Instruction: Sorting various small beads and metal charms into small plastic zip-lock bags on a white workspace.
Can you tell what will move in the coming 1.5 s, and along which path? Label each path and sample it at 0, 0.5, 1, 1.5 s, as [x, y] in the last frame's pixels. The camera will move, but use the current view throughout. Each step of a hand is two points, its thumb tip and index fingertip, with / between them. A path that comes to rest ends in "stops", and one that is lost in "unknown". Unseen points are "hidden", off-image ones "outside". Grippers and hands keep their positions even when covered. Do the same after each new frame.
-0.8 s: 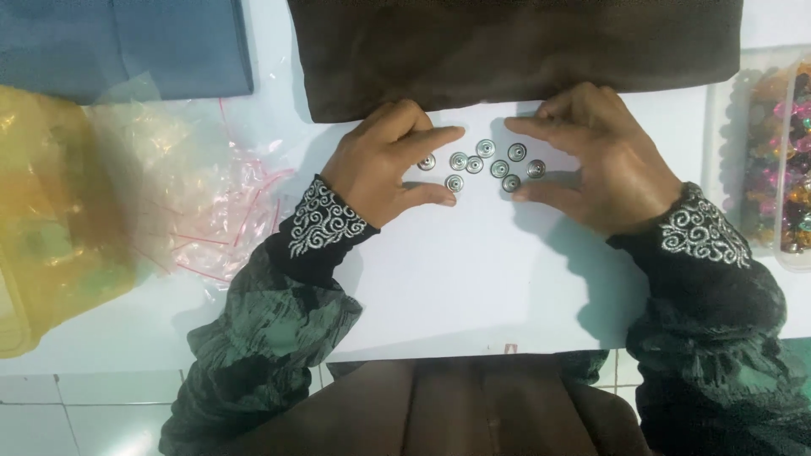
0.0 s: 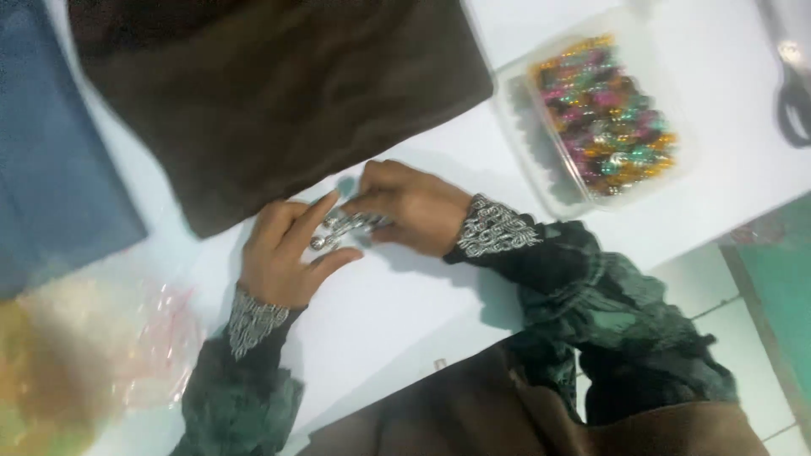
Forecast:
left hand: [361, 251]/[334, 196] [560, 175]/[577, 140] [563, 116]/[601, 97] [564, 117]/[594, 111]
right hand: [372, 235]/[345, 207] [602, 129]/[590, 120] [604, 136]/[591, 114] [602, 130]/[589, 126]

